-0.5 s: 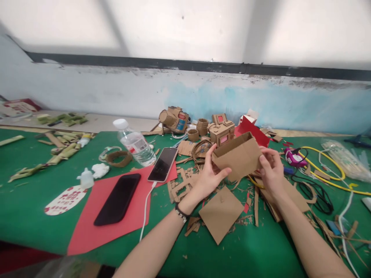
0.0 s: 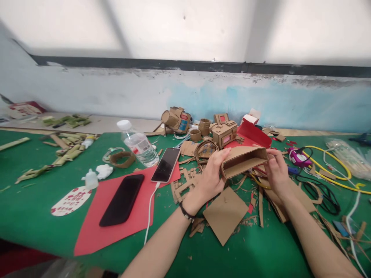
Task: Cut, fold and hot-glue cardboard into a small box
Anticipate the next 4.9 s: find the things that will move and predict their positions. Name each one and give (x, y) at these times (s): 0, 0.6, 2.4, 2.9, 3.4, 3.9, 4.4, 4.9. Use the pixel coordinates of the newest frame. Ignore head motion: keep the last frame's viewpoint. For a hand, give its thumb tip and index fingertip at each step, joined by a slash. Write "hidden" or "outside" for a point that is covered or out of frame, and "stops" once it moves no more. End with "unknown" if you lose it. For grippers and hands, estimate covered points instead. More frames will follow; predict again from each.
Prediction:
folded brown cardboard box: (244, 161) (243, 159) (245, 151) (250, 149) stops
left hand: (228, 172)/(229, 152) (223, 165)/(225, 148) (226, 159)/(223, 151) (216, 154)/(214, 151) (220, 156)/(219, 151) (221, 156)/(218, 154) (219, 156)/(216, 154) (216, 153)/(216, 150)

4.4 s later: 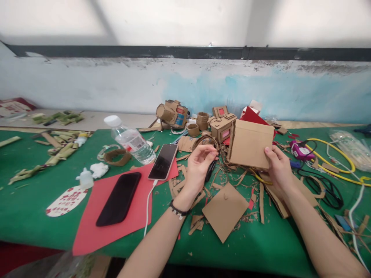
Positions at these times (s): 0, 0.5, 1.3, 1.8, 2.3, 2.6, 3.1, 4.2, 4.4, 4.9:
folded brown cardboard box: (251, 144) (252, 144) (252, 144) (261, 139) (269, 137) (274, 136) (287, 136) (259, 150) (259, 149) (250, 150)
left hand: (217, 153)/(214, 151) (214, 149)/(215, 146) (217, 152)/(213, 151) (232, 165)/(237, 164) (242, 168)/(241, 168) (256, 168)/(253, 163) (206, 142)/(205, 140) (242, 151)/(237, 151) (241, 152)/(237, 153) (248, 163)/(235, 138)
right hand: (265, 148)/(264, 152) (266, 148)/(265, 152) (265, 148)/(265, 152) (276, 143)/(275, 149) unknown

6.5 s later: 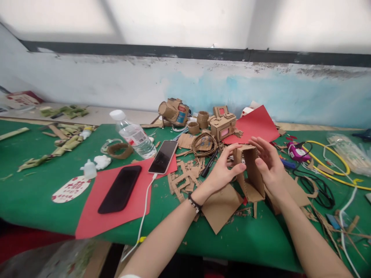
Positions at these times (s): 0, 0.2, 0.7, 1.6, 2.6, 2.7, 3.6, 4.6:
folded brown cardboard box: (249, 173) (248, 173) (247, 168) (245, 159) (241, 154) (241, 154) (242, 157) (242, 158)
right hand: (254, 160)/(256, 140) (251, 159)/(248, 147) (256, 154)/(254, 138) (271, 147)/(264, 149) (258, 154)/(259, 154) (258, 153)/(259, 155) (259, 153)/(258, 151) (256, 155)/(255, 159)

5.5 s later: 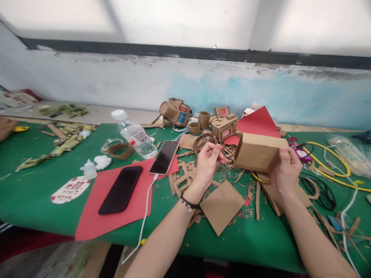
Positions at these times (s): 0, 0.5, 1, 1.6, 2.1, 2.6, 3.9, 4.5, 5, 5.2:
folded brown cardboard box: (259, 153) (259, 153) (257, 153) (244, 157) (247, 157) (246, 160) (244, 161) (244, 164) stops
left hand: (223, 145)/(219, 150) (228, 148)/(223, 151) (224, 145)/(223, 159) (231, 150)/(222, 142) (233, 151)/(224, 136) (232, 151)/(229, 140) (233, 151)/(231, 144) (231, 153)/(232, 145) (233, 155)/(235, 148) (232, 154)/(234, 147)
right hand: (281, 148)/(277, 153) (282, 147)/(277, 149) (280, 147)/(275, 150) (260, 154)/(259, 161) (261, 155)/(263, 164) (262, 155)/(257, 165) (255, 157)/(251, 161) (252, 157)/(248, 162) (250, 159)/(244, 159) (249, 160)/(244, 157)

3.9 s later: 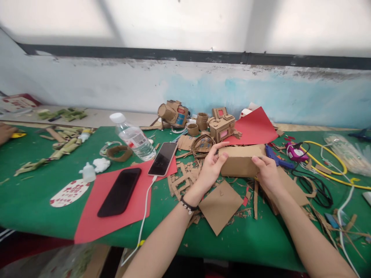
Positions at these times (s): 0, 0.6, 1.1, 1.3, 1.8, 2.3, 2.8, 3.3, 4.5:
folded brown cardboard box: (241, 161) (241, 164) (243, 165) (241, 165) (238, 160) (238, 160) (237, 157) (240, 157) (244, 149)
left hand: (230, 152)/(229, 144) (228, 154)/(229, 146) (230, 155)/(232, 149) (229, 155)/(231, 148) (226, 153)/(227, 145) (226, 153)/(226, 145) (223, 152)/(224, 143) (224, 152)/(219, 138) (231, 156)/(226, 143)
right hand: (252, 157)/(248, 161) (249, 157)/(245, 162) (247, 159)/(242, 159) (246, 160)/(242, 157) (257, 152)/(259, 148) (259, 152)/(257, 153) (257, 154)/(254, 152) (263, 149)/(262, 148) (261, 150)/(260, 148)

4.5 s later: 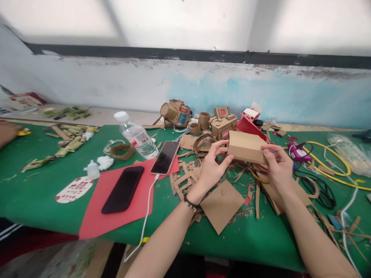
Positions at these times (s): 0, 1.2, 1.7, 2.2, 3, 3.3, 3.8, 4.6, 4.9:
folded brown cardboard box: (247, 148) (242, 152) (249, 156) (256, 155) (245, 171) (246, 168) (239, 167) (237, 173) (236, 178)
left hand: (234, 156)/(228, 142) (228, 156)/(218, 135) (235, 164)/(228, 146) (225, 157)/(227, 137) (250, 183)/(245, 150) (223, 149)/(227, 140) (225, 149)/(225, 147) (227, 153)/(229, 153) (225, 151)/(227, 151)
right hand: (264, 150)/(263, 148) (246, 164)/(252, 147) (250, 163)/(256, 149) (255, 162)/(272, 147) (257, 169)/(255, 156) (272, 153)/(270, 147) (256, 157)/(256, 149) (255, 165)/(246, 158) (255, 168)/(247, 162)

